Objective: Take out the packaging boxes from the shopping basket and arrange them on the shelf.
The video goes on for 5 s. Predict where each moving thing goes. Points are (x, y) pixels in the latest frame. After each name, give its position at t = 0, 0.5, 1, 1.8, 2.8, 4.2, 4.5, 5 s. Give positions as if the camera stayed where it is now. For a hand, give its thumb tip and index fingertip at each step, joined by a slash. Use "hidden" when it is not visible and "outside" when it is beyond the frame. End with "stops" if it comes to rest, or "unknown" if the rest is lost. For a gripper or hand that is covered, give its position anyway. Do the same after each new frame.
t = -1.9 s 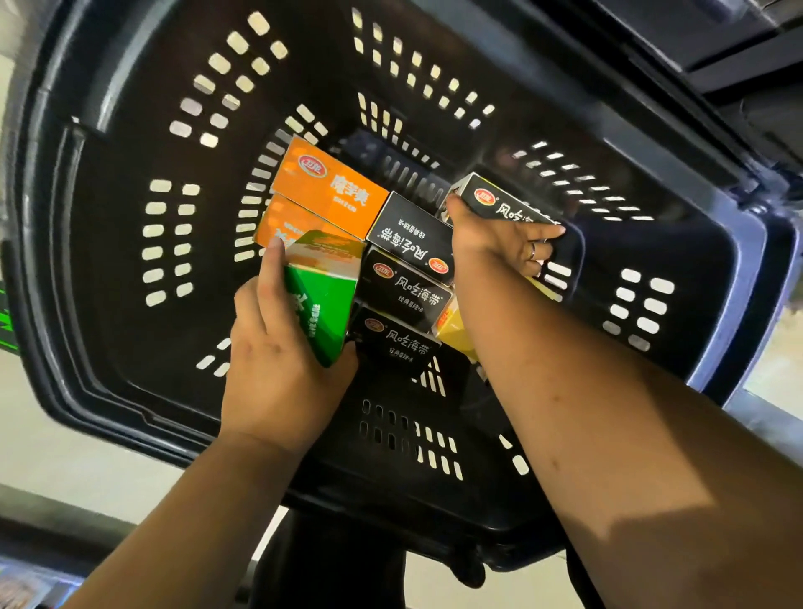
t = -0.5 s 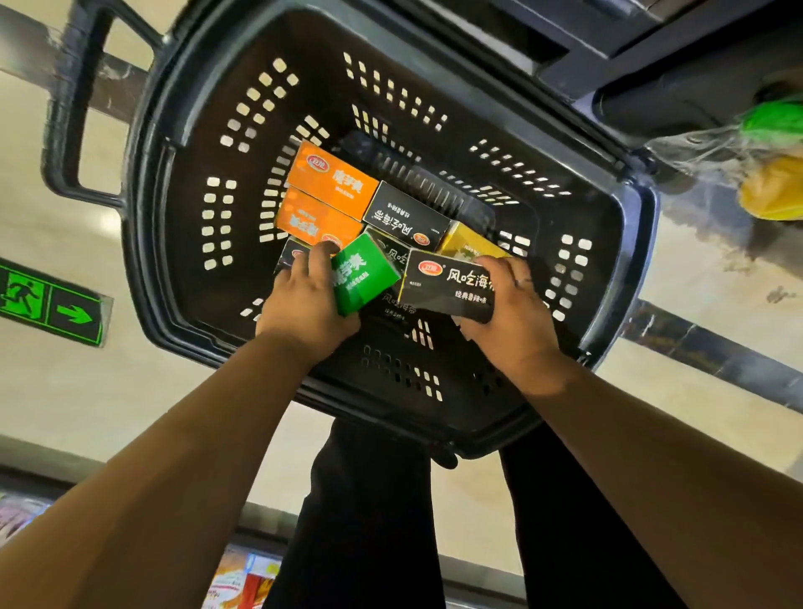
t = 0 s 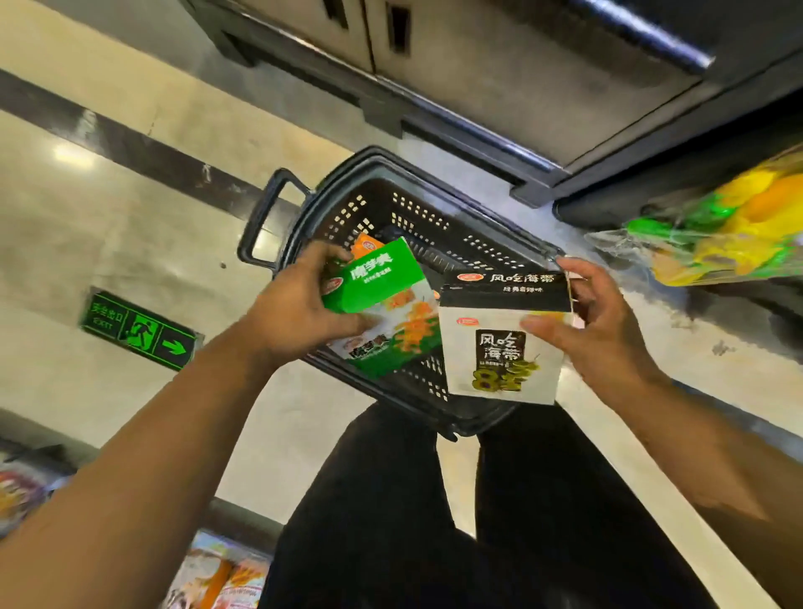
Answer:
black and white seaweed snack box: (504, 337) outside hidden hidden hidden hidden hidden hidden

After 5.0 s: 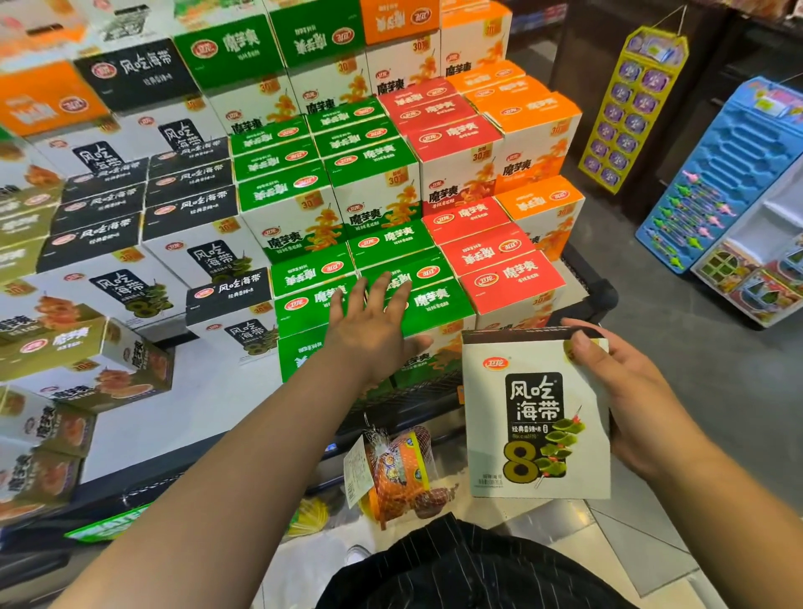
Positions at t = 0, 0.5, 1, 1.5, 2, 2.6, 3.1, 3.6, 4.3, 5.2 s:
black and white seaweed snack box: (537, 413) (480, 382) (283, 381) (102, 369) (199, 341) (220, 340) (200, 348) (197, 347) hidden hidden
left hand: (429, 329)/(406, 270) (398, 341)/(373, 269) (224, 341)/(230, 306) (93, 355)/(88, 303) (194, 363)/(189, 315) (217, 369)/(209, 327) (199, 370)/(180, 326) (97, 532)/(41, 488) outside outside
right hand: (572, 348)/(549, 321) (501, 305)/(488, 289) (277, 300)/(315, 276) (130, 346)/(171, 280) (231, 357)/(246, 290) (248, 352)/(259, 292) (235, 347)/(244, 283) (138, 474)/(116, 393) outside outside

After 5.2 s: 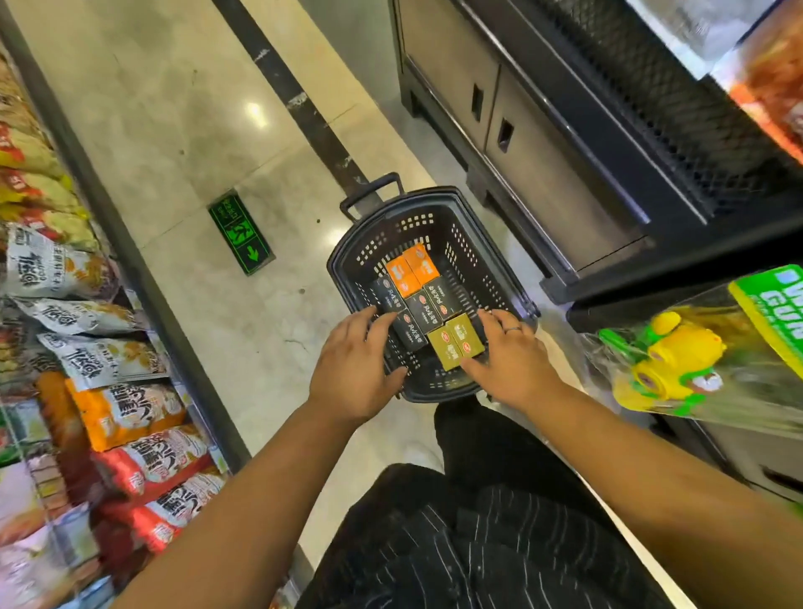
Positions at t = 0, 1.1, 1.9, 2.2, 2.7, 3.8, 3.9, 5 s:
black and white seaweed snack box: (440, 298) (442, 284) (406, 298) (399, 284) (394, 273) (388, 218) (389, 209) outside
black and white seaweed snack box: (424, 314) (424, 314) (424, 314) (424, 314) (426, 299) (455, 273) (464, 283) outside
left hand: (406, 358)/(388, 304) (411, 303)/(412, 283) (417, 279)/(411, 283) (405, 269)/(388, 265) (400, 264)/(380, 254) (378, 162)/(381, 176) (380, 135)/(386, 162) unknown
right hand: (458, 350)/(483, 301) (439, 289)/(461, 274) (425, 288)/(430, 279) (445, 298)/(452, 295) (415, 306)/(442, 287) (473, 264)/(505, 231) (492, 262)/(526, 231) unknown

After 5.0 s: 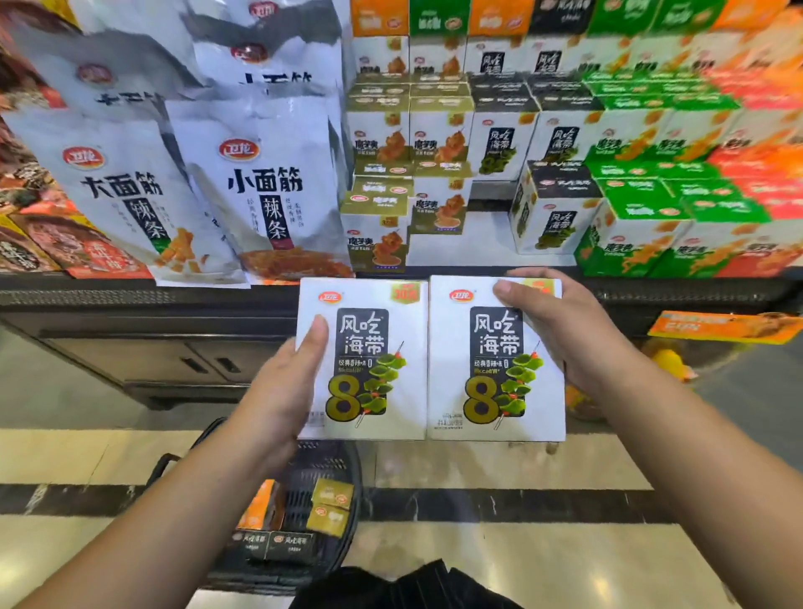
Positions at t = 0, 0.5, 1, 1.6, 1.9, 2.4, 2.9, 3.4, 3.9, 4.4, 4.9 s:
black and white seaweed snack box: (363, 359) (426, 293) (447, 272) (457, 265) (460, 270) (467, 261) (478, 205) (491, 178) (501, 175) (499, 168) (491, 174)
black and white seaweed snack box: (496, 358) (558, 272) (561, 212) (577, 200) (578, 207) (585, 189) (579, 187) stops
left hand: (331, 303)/(349, 324) (424, 204)/(421, 237) (445, 192)/(450, 211) (480, 173)/(467, 204) (483, 181)/(475, 210) (480, 171)/(468, 192) (487, 123)/(475, 142) (501, 129)/(486, 124) (500, 136)/(484, 125) (498, 138)/(484, 125) (499, 156)/(484, 142)
right hand: (498, 287)/(506, 274) (567, 222)/(567, 214) (568, 211)/(578, 169) (577, 215)/(580, 178) (580, 225)/(583, 193) (574, 187)/(575, 169) (530, 133)/(533, 114) (533, 126)/(542, 94) (535, 123)/(544, 91) (531, 115)/(536, 83) (525, 128)/(528, 94)

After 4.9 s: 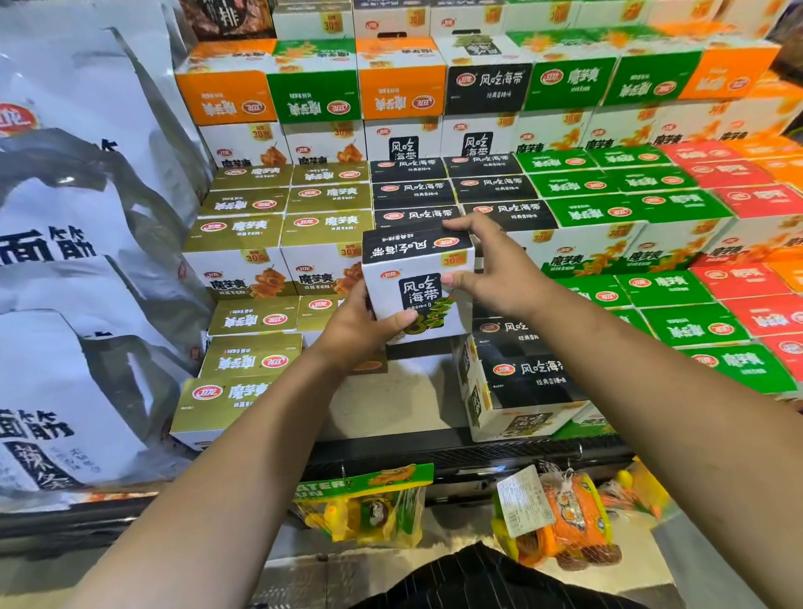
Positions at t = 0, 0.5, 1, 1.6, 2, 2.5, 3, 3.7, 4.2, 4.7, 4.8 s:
black and white seaweed snack box: (420, 283) (427, 304) (424, 328) stops
left hand: (413, 313)/(394, 281) (410, 319)/(380, 260) (409, 327)/(385, 285) (401, 363)/(375, 300) (363, 574)/(297, 502) outside outside outside outside outside outside
right hand: (446, 277)/(445, 227) (448, 306)/(455, 260) (447, 317)/(449, 282) (447, 356)/(446, 297) (399, 523)/(377, 437) outside outside outside outside outside outside

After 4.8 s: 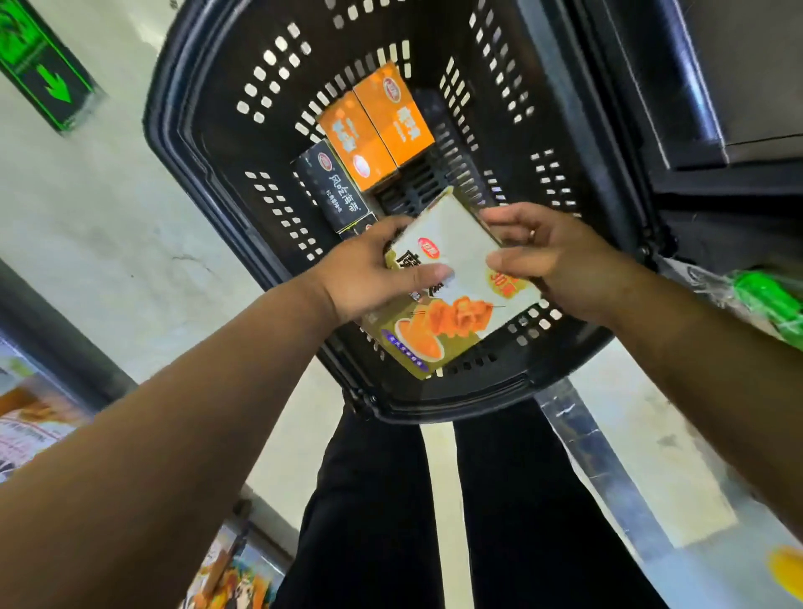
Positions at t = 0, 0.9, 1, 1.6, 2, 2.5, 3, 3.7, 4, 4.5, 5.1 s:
gold and white konjac snack box: (445, 284) (380, 188) (380, 189) (340, 246) hidden hidden hidden hidden hidden hidden hidden
gold and white konjac snack box: (440, 273) (434, 263) (444, 257) (586, 388) hidden hidden hidden hidden hidden hidden hidden
left hand: (455, 272)/(421, 229) (388, 218)/(330, 153) (390, 219)/(332, 150) (340, 231)/(250, 135) unknown
right hand: (477, 268)/(473, 215) (426, 295)/(466, 237) (431, 289)/(470, 239) (609, 421)/(710, 308) unknown

